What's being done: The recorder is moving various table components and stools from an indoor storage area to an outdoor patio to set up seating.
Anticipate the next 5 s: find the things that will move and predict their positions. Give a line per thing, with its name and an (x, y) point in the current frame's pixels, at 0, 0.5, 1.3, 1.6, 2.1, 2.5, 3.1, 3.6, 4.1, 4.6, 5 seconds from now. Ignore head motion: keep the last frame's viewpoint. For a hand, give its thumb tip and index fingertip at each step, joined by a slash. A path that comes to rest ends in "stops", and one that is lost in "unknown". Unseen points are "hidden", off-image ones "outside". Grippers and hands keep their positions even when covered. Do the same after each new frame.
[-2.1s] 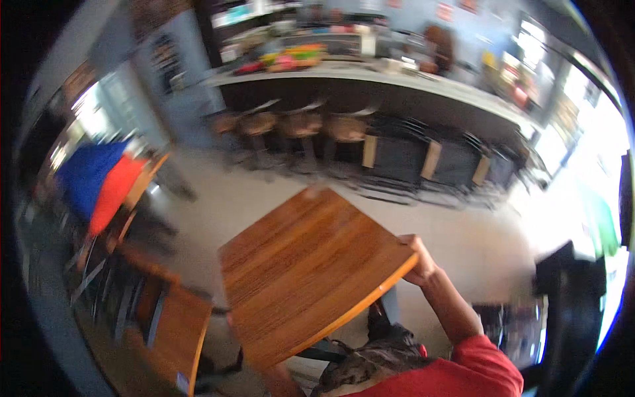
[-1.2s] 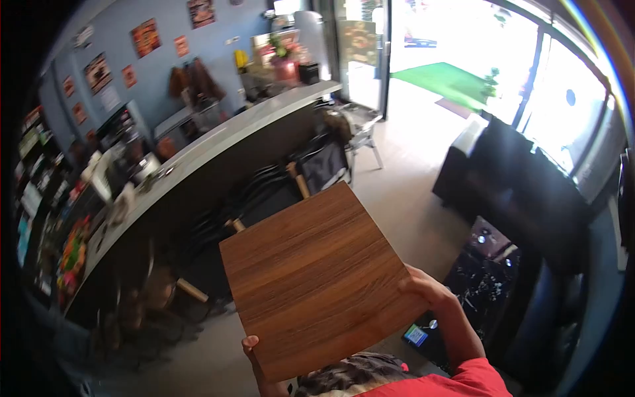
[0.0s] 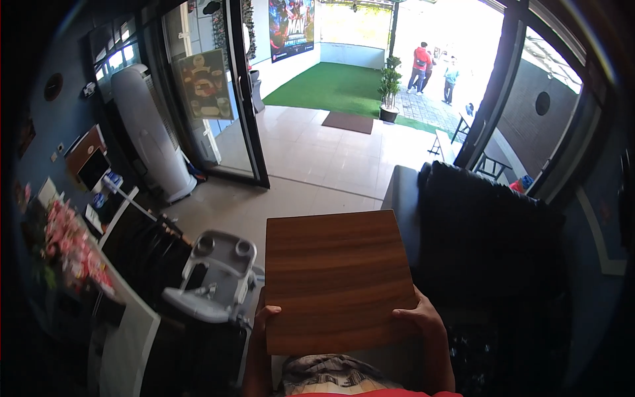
wooden-top stool with black legs: (339, 284) (337, 137) (330, 82) (331, 75) (337, 71) (344, 65) (355, 60) (360, 61) (367, 66) (371, 76) (371, 79)
left hand: (275, 310)/(279, 289) (295, 165)/(299, 159) (308, 93)/(309, 94) (312, 82)/(313, 83) (322, 78)/(321, 79) (331, 71)/(329, 71) (345, 65)/(342, 64) (352, 66)/(349, 66) (360, 71)/(357, 72) (364, 80)/(362, 81) (364, 83)/(362, 84)
right hand: (394, 313)/(400, 282) (374, 178)/(379, 173) (350, 107)/(353, 111) (348, 97)/(351, 101) (351, 85)/(352, 89) (354, 77)/(357, 80) (363, 71)/(365, 73) (368, 69)/(371, 71) (374, 74)/(376, 77) (378, 84)/(381, 87) (379, 87)/(381, 89)

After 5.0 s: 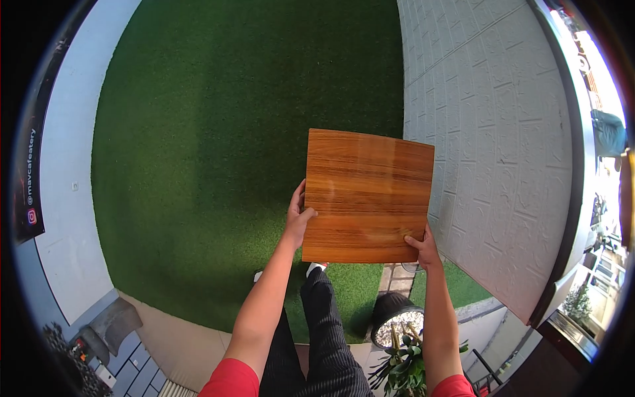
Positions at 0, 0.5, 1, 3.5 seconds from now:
left hand: (316, 212)/(307, 181) (298, 265)/(290, 248) (219, 299)/(218, 297) outside
right hand: (406, 239)/(416, 217) (368, 276)/(386, 260) (305, 369)/(310, 365) outside

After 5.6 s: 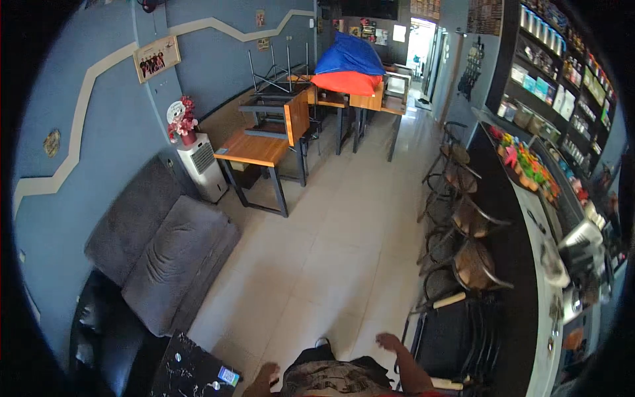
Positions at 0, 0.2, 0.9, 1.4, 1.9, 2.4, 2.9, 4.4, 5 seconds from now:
wooden-top stool with black legs: (284, 117) (284, 117) (284, 117) (284, 117) (277, 121) (273, 118) (271, 112) (292, 222) outside
left hand: (273, 373)/(277, 372) (291, 282)/(291, 282) (281, 192)/(280, 195) (284, 134)/(271, 135) (285, 132)/(274, 144) (277, 132)/(268, 144) (256, 134)/(249, 140) (346, 238)/(355, 258) outside
right hand: (377, 340)/(375, 337) (383, 336)/(381, 336) (351, 171)/(350, 174) (313, 115)/(311, 118) (306, 116)/(302, 122) (303, 111)/(301, 121) (288, 102)/(287, 98) (257, 213)/(227, 209) outside

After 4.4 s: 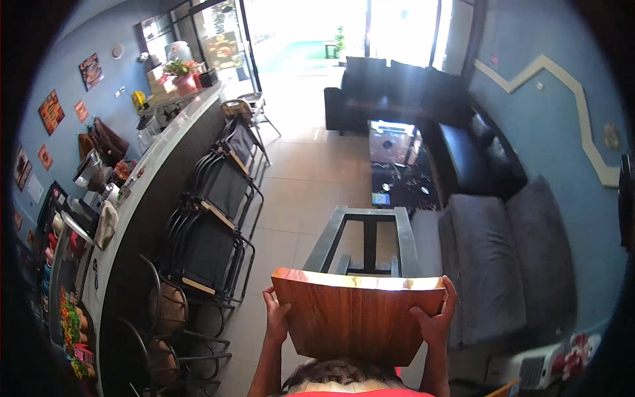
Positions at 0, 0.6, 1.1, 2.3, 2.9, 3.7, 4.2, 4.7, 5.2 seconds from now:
wooden-top stool with black legs: (359, 303) (321, 174) (302, 117) (297, 66) (296, 57) (295, 53) (295, 45) (299, 40) (304, 35)
left hand: (288, 303)/(278, 287) (282, 174)/(273, 169) (275, 112)/(273, 107) (283, 61)/(282, 59) (285, 53)/(285, 53) (287, 48)/(287, 48) (288, 42)/(287, 42) (292, 37)/(291, 36) (298, 33)/(298, 32)
right hand: (412, 307)/(446, 278) (349, 148)/(361, 132) (321, 96)/(329, 86) (309, 57)/(314, 53) (306, 49)/(311, 49) (302, 48)/(305, 46) (300, 40)/(302, 39) (304, 37)/(306, 35) (308, 33)/(311, 32)

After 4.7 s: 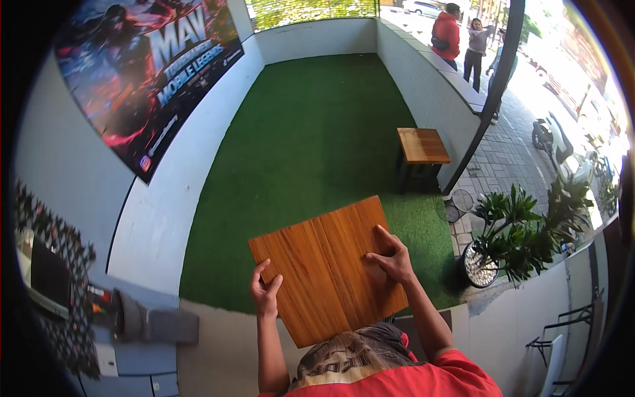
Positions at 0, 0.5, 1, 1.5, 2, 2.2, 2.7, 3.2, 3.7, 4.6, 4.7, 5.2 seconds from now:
wooden-top stool with black legs: (330, 270) (330, 52) (355, 34) (384, 49) (398, 68) (399, 70) (397, 76) (395, 74) (390, 76) (381, 72) (381, 72) hidden
left hand: (281, 275)/(270, 261) (292, 130)/(288, 122) (330, 76)/(332, 72) (368, 80)/(371, 78) (386, 92)/(390, 93) (387, 90)/(391, 90) (385, 86)/(388, 85) (377, 86)/(381, 85) (370, 84)/(375, 83) (335, 127)/(335, 131) (341, 133)/(342, 137) (357, 167)/(353, 171)
right hand: (369, 256)/(380, 227) (354, 130)/(364, 116) (369, 93)/(383, 90) (387, 97)/(398, 97) (396, 104)/(406, 105) (394, 104)/(404, 105) (393, 101)/(403, 103) (377, 100)/(386, 102) (372, 97)/(382, 98) (284, 159)/(284, 160) (288, 163)/(288, 165) (310, 195)/(311, 200)

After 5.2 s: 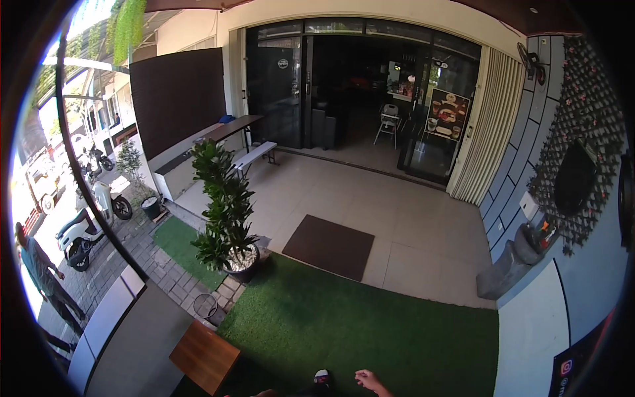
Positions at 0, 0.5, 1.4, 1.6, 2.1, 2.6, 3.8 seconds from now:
left hand: (285, 385)/(290, 385) (327, 295)/(328, 297) (325, 206)/(325, 209) (336, 172)/(337, 175) (337, 173)/(337, 177) (333, 143)/(333, 146) (334, 118)/(334, 120)
right hand: (353, 376)/(352, 374) (381, 329)/(380, 331) (379, 224)/(379, 225) (386, 229)/(385, 230) (363, 152)/(363, 153) (372, 168)/(372, 170) (360, 124)/(360, 125)

